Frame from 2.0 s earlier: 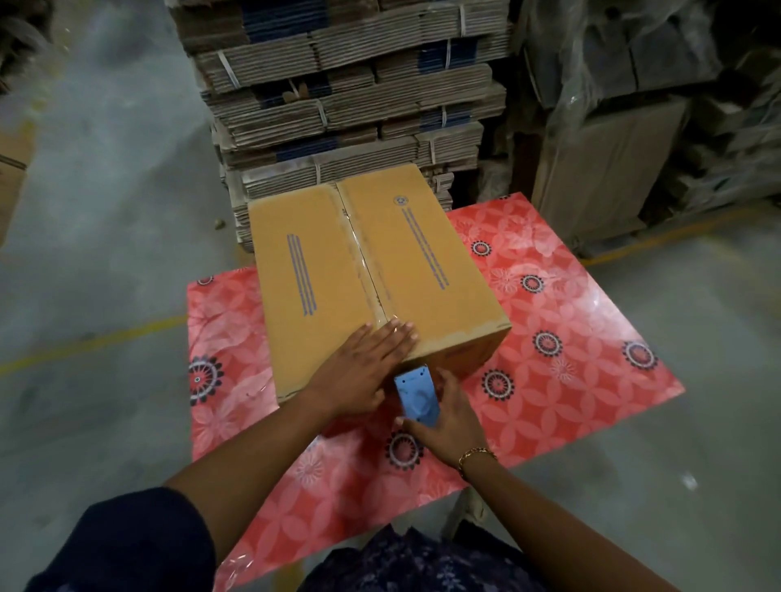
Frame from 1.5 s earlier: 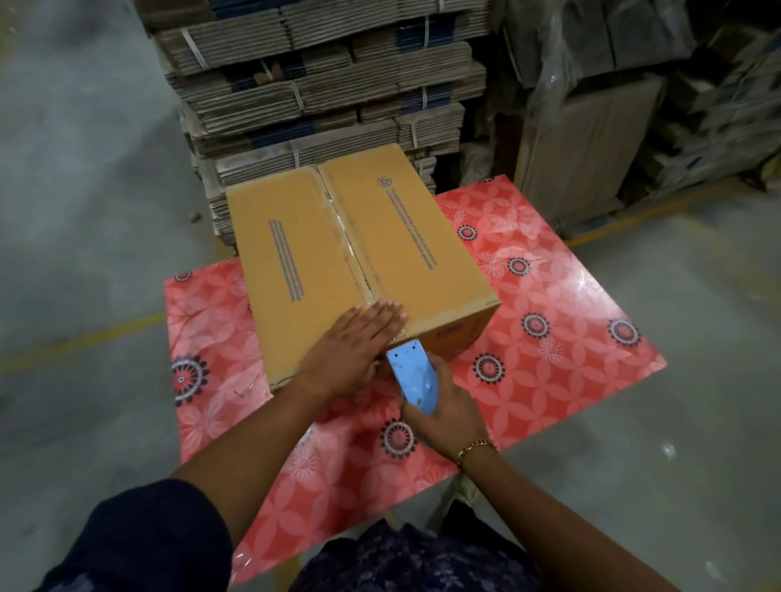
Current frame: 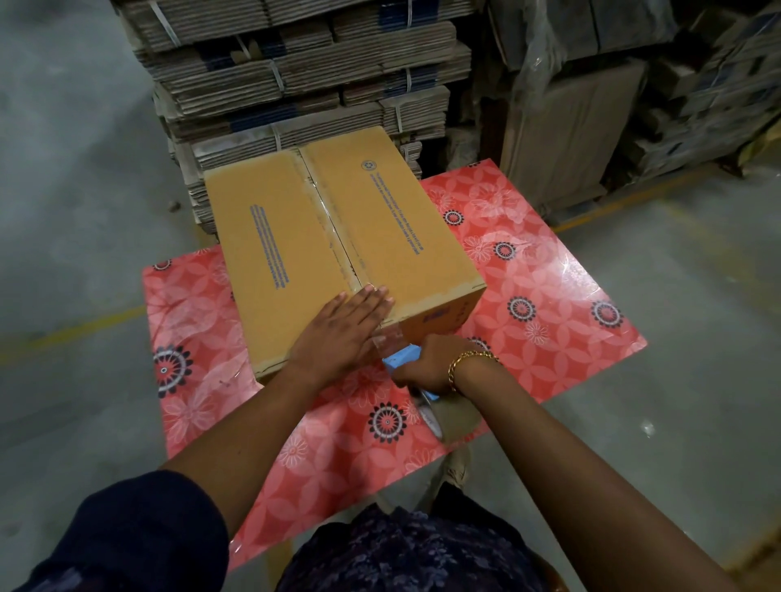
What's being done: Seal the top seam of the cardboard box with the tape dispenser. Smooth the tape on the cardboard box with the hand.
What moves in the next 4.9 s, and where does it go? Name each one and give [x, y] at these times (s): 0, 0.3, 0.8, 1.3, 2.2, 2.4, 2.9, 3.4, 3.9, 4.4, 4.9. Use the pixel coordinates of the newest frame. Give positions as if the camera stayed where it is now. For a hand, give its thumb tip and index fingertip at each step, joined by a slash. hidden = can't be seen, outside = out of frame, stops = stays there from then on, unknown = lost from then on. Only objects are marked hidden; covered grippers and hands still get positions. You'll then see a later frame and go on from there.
blue tape dispenser with tape roll: [431, 393] [433, 367] [407, 419] [410, 402] [420, 403] stops
left hand: [379, 336]/[384, 297] [376, 336]/[384, 298] [378, 334]/[384, 296] [375, 334]/[383, 295] [379, 334]/[386, 294] [368, 345]/[366, 289] [384, 342]/[384, 352] [376, 338]/[377, 353] [373, 336]/[372, 355] [374, 352]/[367, 351] [381, 333]/[367, 291]
right hand: [389, 378]/[418, 376] [399, 354]/[398, 355] [424, 442]/[406, 391] [440, 426]/[403, 396] [400, 344]/[402, 345] [398, 342]/[400, 342] [397, 341]/[398, 339] [393, 333]/[396, 335] [404, 335]/[409, 316] [386, 324]/[379, 280] [389, 326]/[380, 283]

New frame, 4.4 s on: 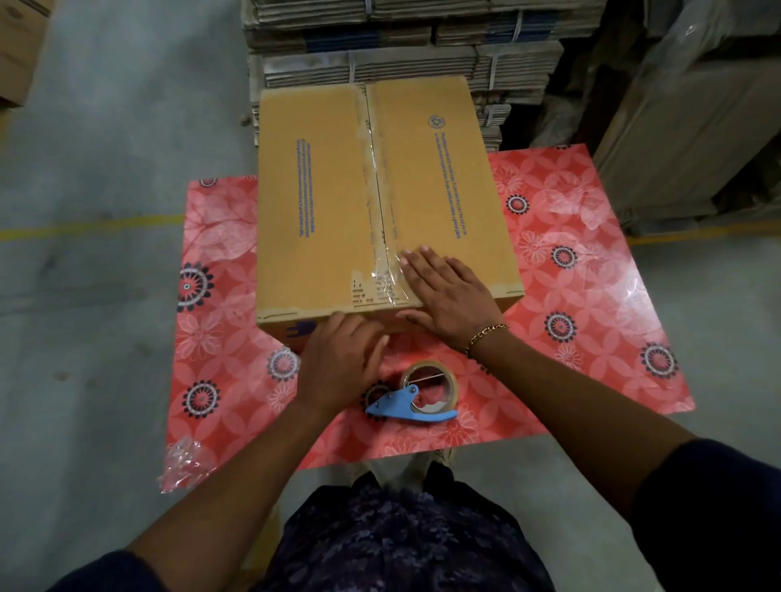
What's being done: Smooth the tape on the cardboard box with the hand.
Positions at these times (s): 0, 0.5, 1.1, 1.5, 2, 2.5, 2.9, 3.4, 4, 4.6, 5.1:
brown cardboard box: [381, 200] [381, 200] [381, 200] [381, 200] [381, 200] [381, 200] [381, 200] [381, 200] [381, 200] [380, 209] [317, 214]
left hand: [380, 334]/[373, 330] [394, 315]/[392, 267] [390, 312]/[391, 268] [372, 331]/[393, 268] [398, 317]/[394, 266] [393, 309]/[391, 268] [381, 318]/[392, 270] [381, 316]/[391, 271] [382, 317]/[393, 271] [289, 274]/[274, 267] [230, 289]/[219, 275]
right hand: [402, 308]/[409, 258] [405, 310]/[409, 262] [421, 314]/[409, 262] [403, 319]/[410, 261] [411, 317]/[410, 262] [421, 318]/[410, 263] [400, 316]/[409, 261] [408, 310]/[411, 263] [416, 320]/[411, 266] [484, 255]/[497, 254] [428, 259]/[446, 246]

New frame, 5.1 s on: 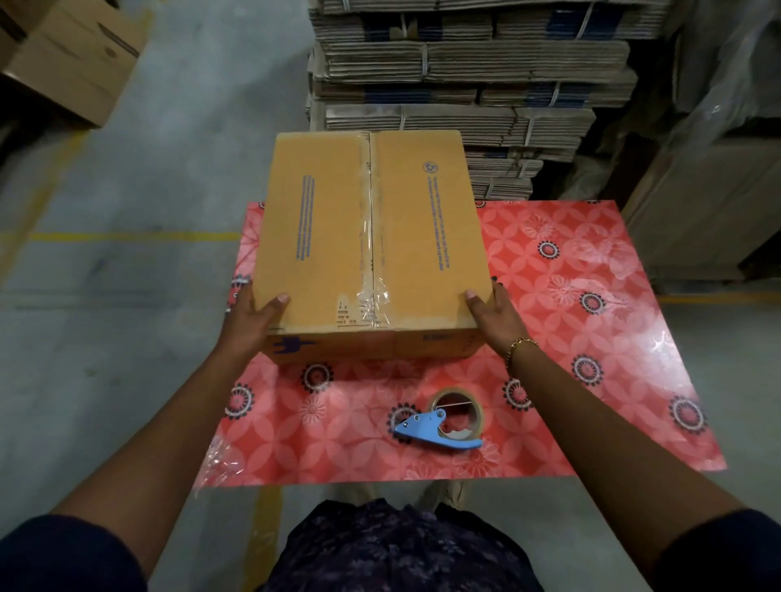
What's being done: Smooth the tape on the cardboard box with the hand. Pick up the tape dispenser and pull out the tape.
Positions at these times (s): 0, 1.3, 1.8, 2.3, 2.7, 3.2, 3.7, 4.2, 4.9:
blue tape dispenser with tape roll: [444, 420] [435, 310] [441, 317] [401, 253] [404, 242] [393, 236] [398, 232] [433, 269] [442, 275]
left hand: [284, 299]/[274, 285] [402, 328]/[453, 361] [435, 295]/[482, 319] [395, 242]/[431, 251] [402, 232]/[433, 242] [383, 220]/[426, 243] [392, 220]/[430, 238] [424, 265]/[437, 270] [413, 270]/[402, 252]
right hand: [468, 289]/[483, 280] [477, 290]/[474, 277] [468, 272]/[453, 235] [458, 344]/[439, 352] [431, 308]/[410, 334] [426, 315]/[427, 340] [442, 333]/[437, 358] [454, 346]/[449, 362] [453, 343]/[453, 363]

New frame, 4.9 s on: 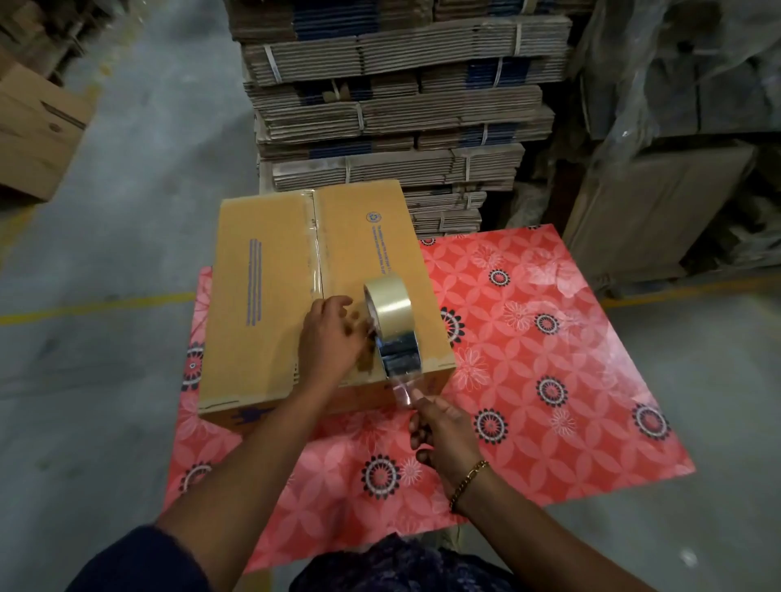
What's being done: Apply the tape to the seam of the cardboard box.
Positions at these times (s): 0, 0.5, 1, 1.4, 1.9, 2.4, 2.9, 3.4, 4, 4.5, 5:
left hand: [364, 322]/[352, 305] [398, 393]/[399, 382] [398, 389]/[397, 389] [401, 391]/[399, 386] [388, 397]/[387, 386] [394, 399]/[392, 386] [399, 392]/[398, 390] [400, 384]/[395, 389] [398, 385]/[391, 389] [400, 383]/[391, 388] [403, 383]/[377, 387]
right hand: [409, 393]/[411, 414] [410, 390]/[406, 408] [427, 412]/[436, 392] [425, 390]/[427, 385] [428, 387]/[429, 385] [430, 389]/[428, 386] [429, 389]/[428, 387] [430, 382]/[425, 385] [429, 373]/[434, 368] [408, 377]/[411, 387] [408, 376]/[413, 385]

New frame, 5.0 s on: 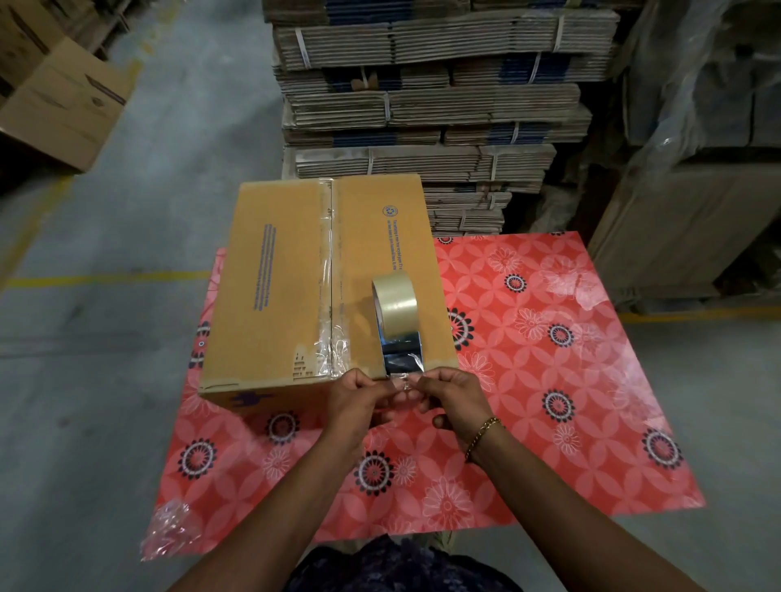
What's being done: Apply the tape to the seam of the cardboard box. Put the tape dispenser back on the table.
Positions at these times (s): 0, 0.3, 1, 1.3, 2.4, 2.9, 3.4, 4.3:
blue tape dispenser with tape roll: [398, 322] [398, 322] [398, 322] [398, 322] [426, 327] [558, 344] [571, 347] [562, 337]
left hand: [402, 383]/[375, 385] [397, 374]/[409, 385] [402, 378]/[408, 383] [395, 382]/[405, 386] [414, 323]/[435, 334] [568, 313]/[565, 331] [583, 344]/[586, 350] [560, 337]/[554, 344]
right hand: [407, 377]/[412, 386] [410, 378]/[412, 383] [416, 378]/[407, 384] [422, 382]/[411, 386] [445, 324]/[430, 316] [579, 346]/[569, 334] [591, 351]/[574, 362] [585, 330]/[580, 338]

